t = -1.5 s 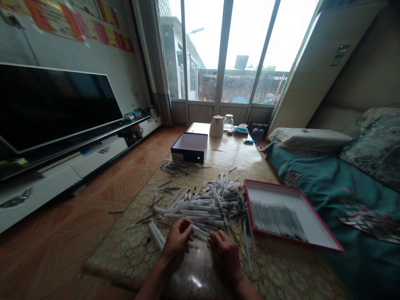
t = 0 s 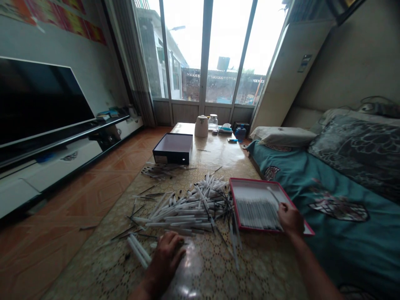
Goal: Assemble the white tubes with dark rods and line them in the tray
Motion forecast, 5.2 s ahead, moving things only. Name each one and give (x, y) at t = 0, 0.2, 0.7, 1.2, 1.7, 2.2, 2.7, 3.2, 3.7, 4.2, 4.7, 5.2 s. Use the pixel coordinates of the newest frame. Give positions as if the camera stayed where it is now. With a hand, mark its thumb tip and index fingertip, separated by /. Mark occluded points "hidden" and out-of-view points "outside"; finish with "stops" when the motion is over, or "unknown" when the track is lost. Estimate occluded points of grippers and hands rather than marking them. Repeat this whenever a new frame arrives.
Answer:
white pen tube: (274, 196) (281, 210) (282, 212) (283, 214) (284, 218) stops
white pen tube: hidden hidden hidden hidden hidden hidden hidden (178, 209) (189, 232) (192, 235) (194, 240) (192, 240)
thin dark rod: hidden hidden hidden hidden hidden hidden hidden (214, 214) (202, 230) (203, 235) hidden hidden
left hand: (184, 249)/(185, 244) (185, 247)/(185, 247) (184, 247)/(185, 247) (183, 247)/(184, 247) (170, 253)/(174, 252) (170, 246)/(175, 247) (172, 222)/(177, 221) (180, 224)/(184, 223) (182, 234)/(186, 234) (183, 236)/(187, 237) (187, 242)/(193, 238) (196, 258)/(200, 249)
right hand: (280, 205)/(279, 206) (289, 212)/(287, 215) (267, 203)/(267, 196) (255, 197)/(257, 193) (218, 231)/(216, 233) (218, 230)/(215, 230) (223, 228)/(222, 229) (212, 223)/(211, 225) (214, 235)/(206, 234) (215, 239)/(208, 240) (204, 245)/(197, 244) (210, 232)/(205, 230)

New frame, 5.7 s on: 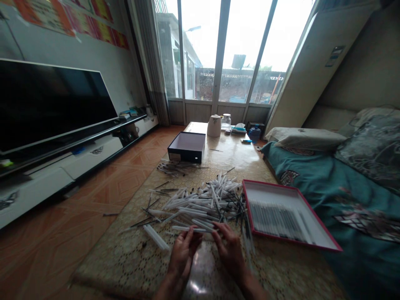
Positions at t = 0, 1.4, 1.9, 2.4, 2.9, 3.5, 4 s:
white pen tube: (201, 231) (191, 228) stops
right hand: (215, 232)/(210, 226) (209, 234)/(209, 232) (208, 233)/(208, 230) (210, 229)/(208, 239) stops

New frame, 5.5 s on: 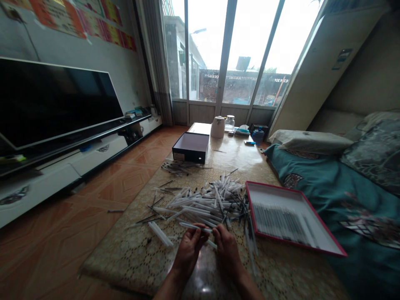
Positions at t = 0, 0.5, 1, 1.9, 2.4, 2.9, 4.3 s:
white pen tube: (196, 227) (196, 227) (196, 228) (202, 225) (221, 216) (220, 215) (206, 229)
small translucent pen cap: hidden hidden hidden hidden hidden (205, 183) (195, 221)
left hand: (200, 229)/(202, 227) (200, 230)/(202, 228) (201, 230)/(202, 228) (207, 233)/(204, 223) (201, 190)/(204, 190) (208, 184)/(206, 184) (192, 219)/(192, 217)
right hand: (215, 230)/(213, 239) (215, 229)/(213, 238) (215, 227)/(211, 239) (215, 235)/(208, 225) (228, 229)/(224, 226) (227, 230)/(223, 227) (216, 238)/(214, 242)

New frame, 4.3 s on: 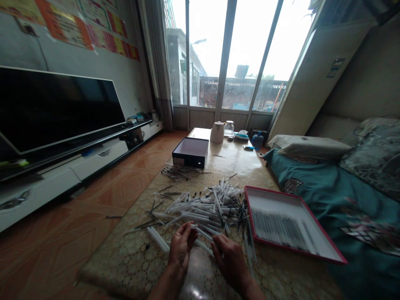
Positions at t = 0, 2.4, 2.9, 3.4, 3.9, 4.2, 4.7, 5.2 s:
white pen tube: (204, 234) (305, 229) hidden hidden hidden hidden hidden hidden
white pen tube: (218, 205) (218, 205) (218, 205) (216, 201) (212, 232) (206, 231) (189, 223) (184, 224)
left hand: (191, 225)/(191, 223) (206, 237)/(207, 237) (205, 241)/(207, 238) (202, 241)/(206, 239) (200, 238)/(202, 224) (199, 237)/(202, 232) (195, 232)/(195, 229) (193, 227)/(191, 227)
right hand: (214, 244)/(212, 248) (307, 227)/(303, 232) (234, 222)/(230, 221) (223, 210)/(223, 211) (223, 237)/(221, 236) (226, 235)/(224, 231) (232, 220)/(225, 217) (232, 218)/(228, 216)

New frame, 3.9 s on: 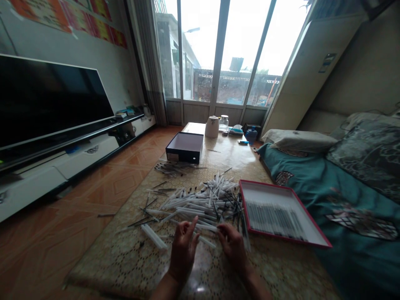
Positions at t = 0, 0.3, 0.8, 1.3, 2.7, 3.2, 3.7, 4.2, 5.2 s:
white pen tube: (208, 227) (201, 226) (184, 219) (179, 221) (192, 231) (189, 229) (193, 222) (187, 217) (189, 224)
thin dark rod: hidden hidden (219, 215) (217, 214) (206, 230) hidden hidden hidden hidden
small pen tip: hidden hidden hidden hidden hidden hidden (224, 207) (204, 225) (205, 227)
left hand: (196, 233)/(198, 219) (195, 232)/(198, 227) (190, 227)/(190, 224) (188, 222)/(186, 222) (194, 232)/(194, 230) (191, 230)/(190, 229) (197, 222)/(196, 221) (190, 217)/(189, 214) (195, 225)/(191, 223)
right hand: (219, 231)/(217, 230) (222, 228)/(220, 225) (228, 213)/(220, 210) (227, 211)/(224, 210) (210, 232)/(206, 230) (238, 211)/(233, 207) (227, 208)/(224, 205) (206, 231)/(204, 229) (207, 229)/(207, 226)

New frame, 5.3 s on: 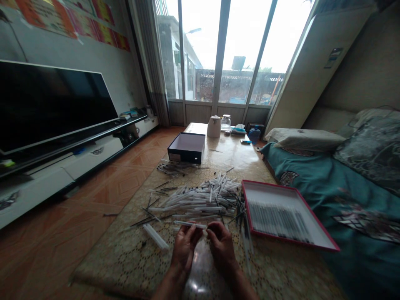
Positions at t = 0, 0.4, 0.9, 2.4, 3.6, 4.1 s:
right hand: (208, 230)/(208, 228) (208, 229)/(208, 228) (210, 228)/(207, 229) (210, 229)/(207, 234) (210, 228)/(207, 237) (210, 230)/(205, 221)

